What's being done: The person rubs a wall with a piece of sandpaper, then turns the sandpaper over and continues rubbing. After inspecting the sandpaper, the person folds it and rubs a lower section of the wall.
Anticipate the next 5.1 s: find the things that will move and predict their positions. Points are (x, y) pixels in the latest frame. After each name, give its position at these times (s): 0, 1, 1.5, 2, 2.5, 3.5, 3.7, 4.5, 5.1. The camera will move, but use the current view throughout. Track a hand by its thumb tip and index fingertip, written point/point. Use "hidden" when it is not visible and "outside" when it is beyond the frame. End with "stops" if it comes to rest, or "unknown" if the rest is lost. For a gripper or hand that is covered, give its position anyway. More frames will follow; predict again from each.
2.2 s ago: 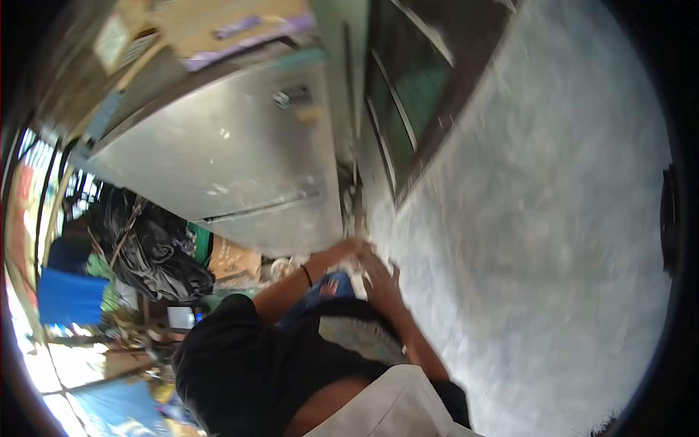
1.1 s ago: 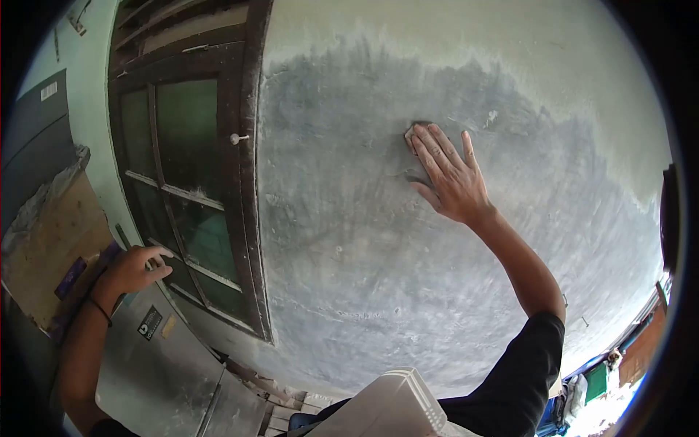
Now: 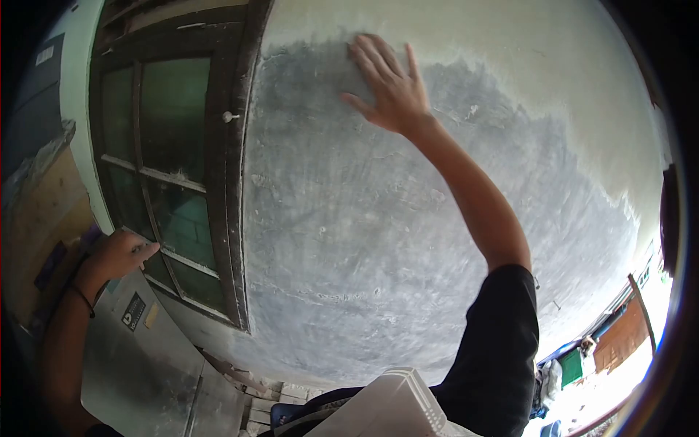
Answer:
small piece of sandpaper: (360, 46) (330, 49) (385, 55) (345, 50) (403, 62) (322, 48) (343, 56) (361, 57) (374, 58)
right hand: (345, 90)/(356, 41) (344, 88)/(322, 54) (395, 101)/(379, 59) (355, 95)/(336, 54) (407, 109)/(398, 62) (329, 97)/(318, 49) (348, 107)/(337, 57) unknown

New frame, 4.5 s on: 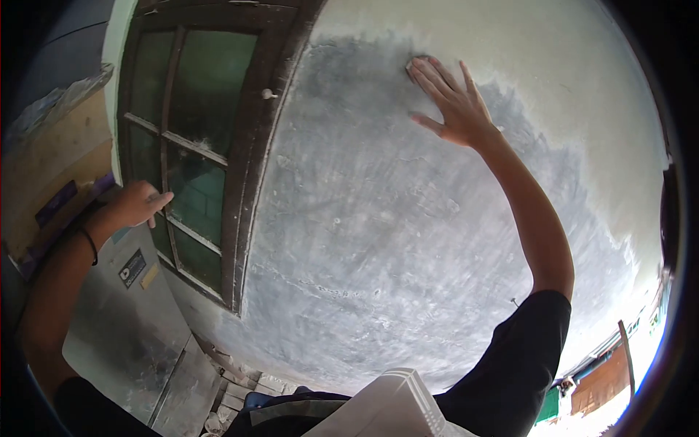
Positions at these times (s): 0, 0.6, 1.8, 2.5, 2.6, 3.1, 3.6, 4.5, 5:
small piece of sandpaper: (405, 62) (417, 66) (492, 113) (308, 49) (314, 49) (462, 93) (444, 81) (449, 83) (459, 79)

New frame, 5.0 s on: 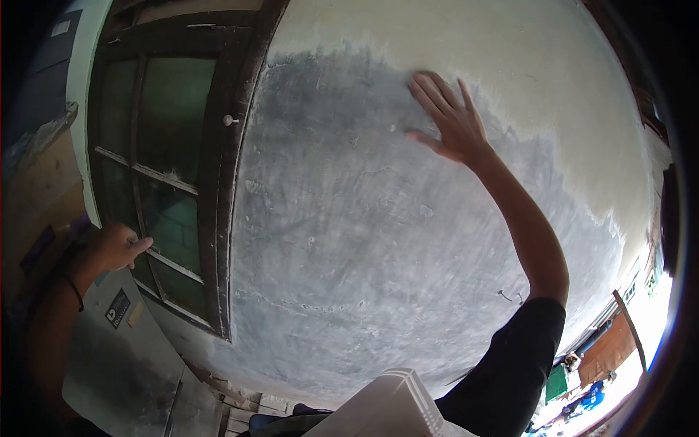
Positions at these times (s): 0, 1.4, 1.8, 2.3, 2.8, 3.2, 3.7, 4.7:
small piece of sandpaper: (419, 83) (361, 56) (260, 59) (408, 93) (409, 94) (290, 57) (367, 88) (267, 49)
right hand: (412, 134)/(415, 84) (362, 105)/(356, 57) (262, 103)/(253, 59) (408, 139)/(403, 97) (406, 142)/(405, 96) (287, 105)/(275, 58) (367, 138)/(362, 91) (266, 94)/(262, 49)

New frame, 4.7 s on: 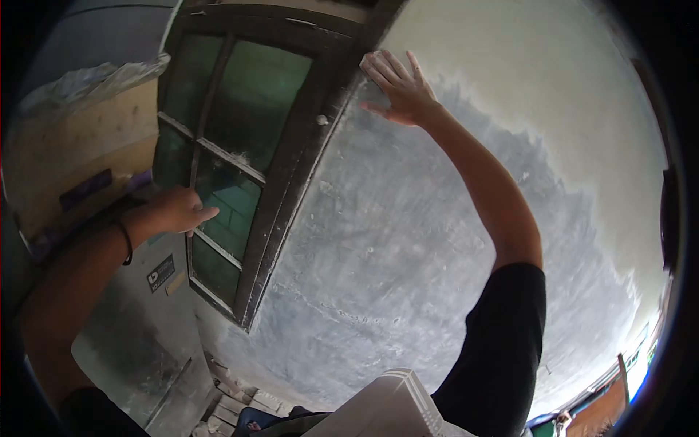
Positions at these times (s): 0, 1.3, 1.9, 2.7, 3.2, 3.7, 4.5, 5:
small piece of sandpaper: (371, 63) (352, 51) (356, 54) (351, 53) (348, 61) (373, 66) (504, 170) (534, 212)
left hand: (215, 210)/(189, 229) (214, 212)/(187, 231) (215, 211)/(189, 224) (215, 209)/(187, 229) (214, 210)/(186, 230) (216, 208)/(193, 225) (209, 204)/(190, 216) (205, 203)/(186, 211)
right hand: (363, 105)/(365, 62) (340, 87)/(348, 46) (340, 91)/(351, 50) (332, 89)/(346, 48) (333, 99)/(344, 57) (358, 104)/(369, 60) (490, 210)/(505, 169) (517, 247)/(530, 217)

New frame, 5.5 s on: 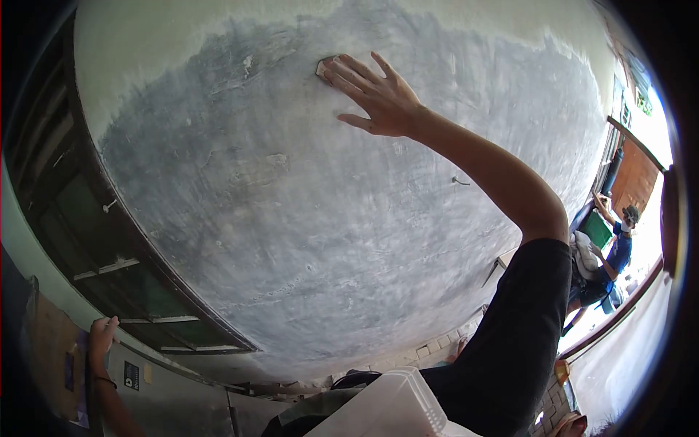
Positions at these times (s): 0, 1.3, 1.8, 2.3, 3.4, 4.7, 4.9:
small piece of sandpaper: (327, 69) hidden (325, 70) (321, 67) (126, 116) hidden hidden

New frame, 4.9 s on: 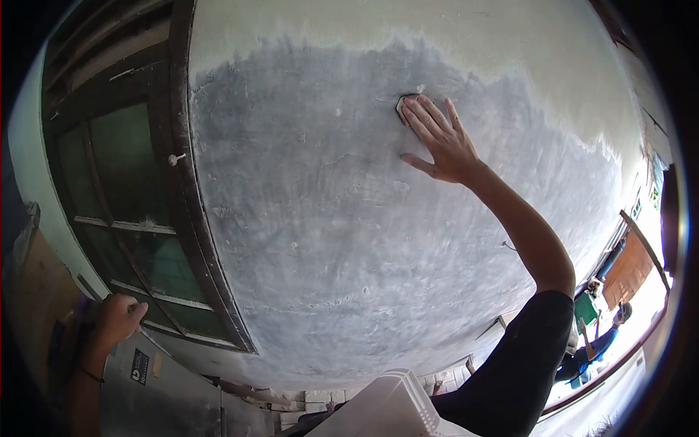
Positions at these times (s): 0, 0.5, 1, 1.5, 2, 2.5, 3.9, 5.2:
small piece of sandpaper: hidden (334, 73) (192, 73) (197, 71) (202, 70) (209, 67) (209, 63) (194, 82)

